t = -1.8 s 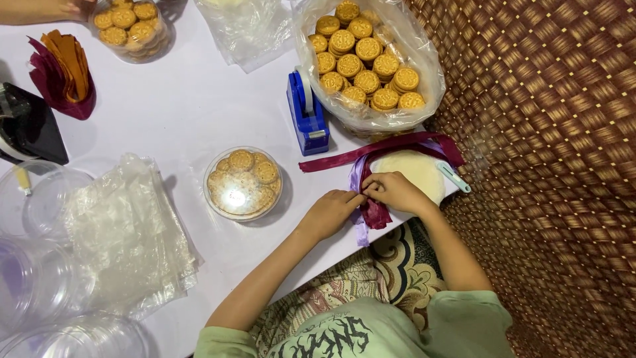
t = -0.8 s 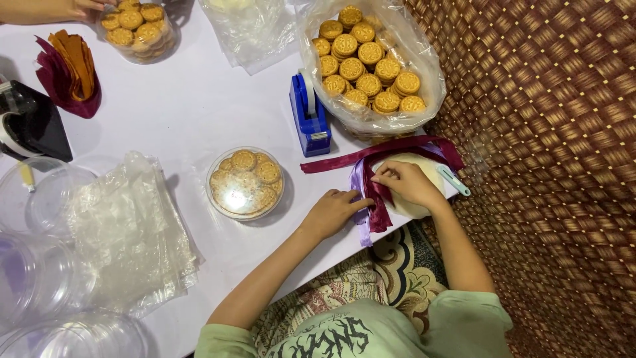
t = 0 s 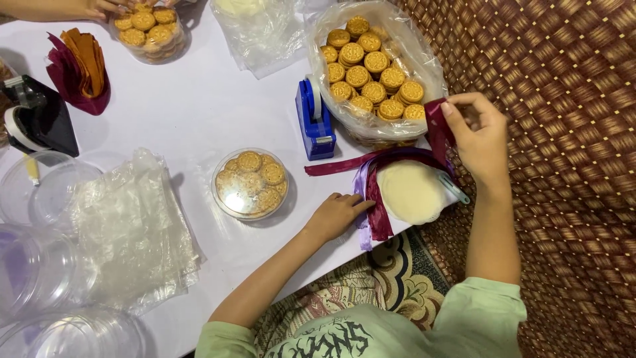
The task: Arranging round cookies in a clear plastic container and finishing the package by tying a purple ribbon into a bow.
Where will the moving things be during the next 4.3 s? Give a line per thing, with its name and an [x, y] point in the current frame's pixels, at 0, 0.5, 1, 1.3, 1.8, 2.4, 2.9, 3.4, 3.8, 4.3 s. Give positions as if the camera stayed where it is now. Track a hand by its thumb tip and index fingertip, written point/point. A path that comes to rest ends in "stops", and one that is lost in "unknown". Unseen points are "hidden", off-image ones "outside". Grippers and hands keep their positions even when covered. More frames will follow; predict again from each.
maroon satin ribbon: [436, 124] [413, 107] [287, 184] [317, 212] [289, 233] [283, 218] [275, 220] [264, 228] [264, 228] [251, 230]
round clear container of cookies: [250, 185] [250, 185] [250, 185] [250, 185] [250, 185] [250, 185] [250, 185] [256, 190] [276, 207] [284, 208]
left hand: [352, 215]/[371, 203] [351, 183]/[358, 157] [267, 182]/[266, 165] [218, 188]/[220, 172] [278, 256]/[277, 240] [226, 241]/[228, 234] [222, 223]/[204, 202] [235, 224]/[210, 196] [254, 235]/[235, 208] [243, 233]/[237, 215]
right hand: [447, 107]/[444, 103] [439, 98]/[439, 97] [286, 167]/[272, 180] [249, 239]/[248, 237] [305, 239]/[298, 225] [308, 242]/[299, 211] [283, 222]/[287, 175] [277, 225]/[281, 164] [295, 244]/[300, 180] [326, 210]/[320, 183]

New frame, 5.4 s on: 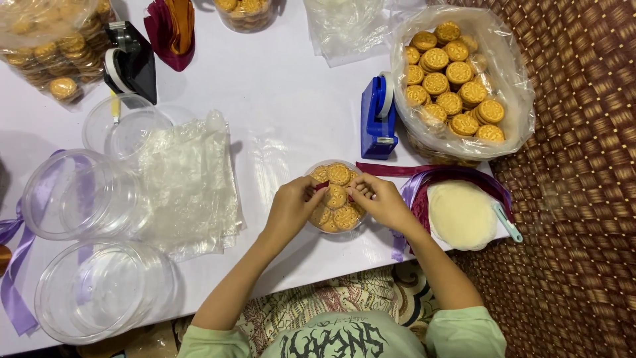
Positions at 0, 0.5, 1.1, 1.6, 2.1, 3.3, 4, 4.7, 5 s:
maroon satin ribbon: [322, 186] [336, 191] [346, 193] [332, 183] [332, 183] [330, 183] [338, 183] stops
round clear container of cookies: [335, 197] [335, 197] [335, 197] [321, 186] stops
piece of clear tape: hidden hidden hidden hidden hidden hidden hidden [383, 139] [390, 151]
left hand: [327, 191]/[318, 192] [333, 197]/[330, 193] [315, 178]/[312, 164] [303, 164]/[304, 150] [320, 195]/[322, 176] [311, 206]/[319, 186] stops
right hand: [350, 193]/[348, 189] [346, 194]/[341, 192] [343, 224]/[349, 196] [328, 223]/[339, 188] [325, 223]/[340, 188] [330, 227]/[341, 182] [386, 124]/[389, 121] [382, 144]/[397, 142] [380, 151]/[400, 141]

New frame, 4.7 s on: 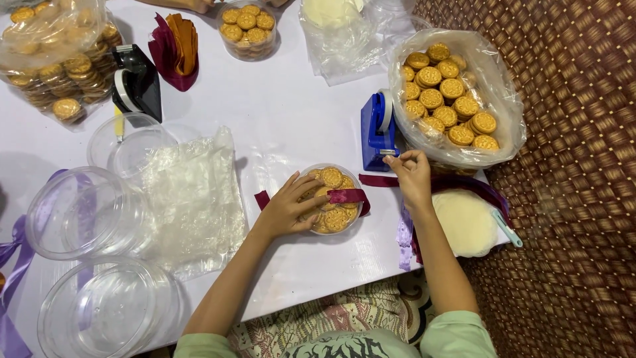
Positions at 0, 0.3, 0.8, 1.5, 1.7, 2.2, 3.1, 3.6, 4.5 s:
maroon satin ribbon: [347, 196] [347, 196] [346, 196] [342, 195] [342, 195] [340, 195] [338, 197] [340, 195] [287, 224]
piece of clear tape: [389, 152] [394, 163] [400, 164] [337, 197] [336, 196] [333, 192] [340, 196] [336, 195] [310, 188]
left hand: [319, 216]/[328, 199] [318, 217]/[328, 199] [318, 216]/[328, 199] [317, 217]/[328, 200] [318, 217]/[328, 201] [318, 217]/[330, 199] [317, 217]/[329, 200] [317, 216]/[328, 200] [268, 212]/[276, 189]
right hand: [388, 157]/[401, 155] [386, 164]/[404, 153] [398, 171]/[402, 155] [337, 209]/[346, 179] [336, 210]/[348, 182] [335, 207]/[338, 186] [337, 209]/[348, 184] [326, 218]/[339, 193] [314, 240]/[330, 176]

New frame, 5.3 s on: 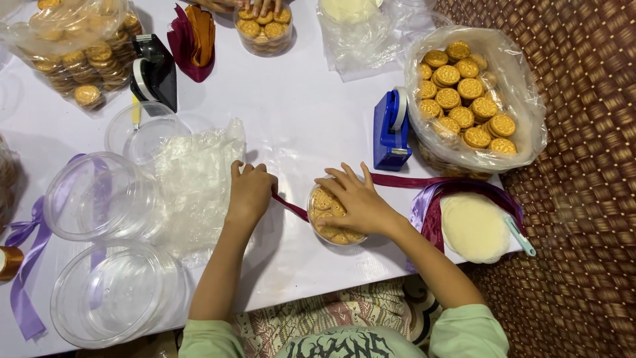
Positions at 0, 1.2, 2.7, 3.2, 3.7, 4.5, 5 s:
maroon satin ribbon: [295, 210] [328, 172] [326, 170] [316, 172] [311, 174] [307, 175] [325, 171]
round clear container of cookies: [338, 210] [313, 177] stops
left hand: [262, 192]/[272, 196] [268, 186]/[290, 180] [303, 196]/[319, 153] [298, 207]/[313, 158] [271, 195]/[296, 155] [278, 190]/[284, 166] [292, 193]/[288, 181]
right hand: [315, 227]/[318, 184] [323, 221]/[338, 150] [332, 170]/[337, 142] [322, 181]/[319, 162] [318, 200]/[315, 174] [321, 191]/[316, 172] [328, 190]/[343, 139]

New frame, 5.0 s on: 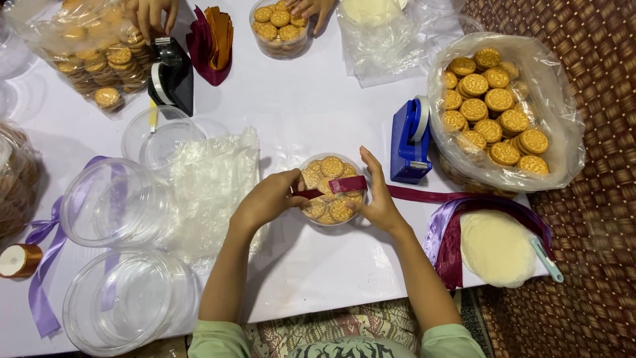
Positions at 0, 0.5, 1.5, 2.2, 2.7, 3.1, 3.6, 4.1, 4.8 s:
maroon satin ribbon: [340, 185] [340, 185] [340, 185] [335, 186] [340, 185] [328, 186] [330, 186] [326, 187] [338, 185]
left hand: [305, 207]/[302, 194] [281, 211]/[284, 207] [294, 188]/[304, 182] [327, 197]/[337, 157] [324, 194]/[332, 155] [316, 195]/[305, 161] [322, 194]/[305, 162] [312, 194]/[297, 166] [288, 185]/[290, 185]
right hand: [343, 206]/[361, 153] [330, 234]/[343, 165] [327, 232]/[342, 171] [328, 238]/[343, 166] [325, 188]/[348, 153] [327, 187]/[344, 155] [350, 193]/[346, 173] [329, 194]/[343, 155] [331, 197]/[343, 156]

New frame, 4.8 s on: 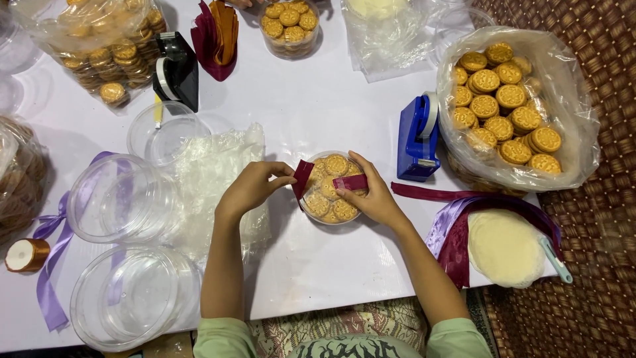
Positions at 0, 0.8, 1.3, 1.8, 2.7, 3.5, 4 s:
left hand: [294, 182]/[297, 182] [326, 184]/[325, 183] [328, 187]/[327, 184] [329, 190]/[320, 151] [331, 188]/[313, 157] stops
right hand: [337, 194]/[350, 153] [348, 178]/[354, 153] [334, 187]/[354, 153] [335, 187]/[352, 154] [392, 163]/[382, 154] [354, 231]/[378, 184] [341, 232]/[379, 176]

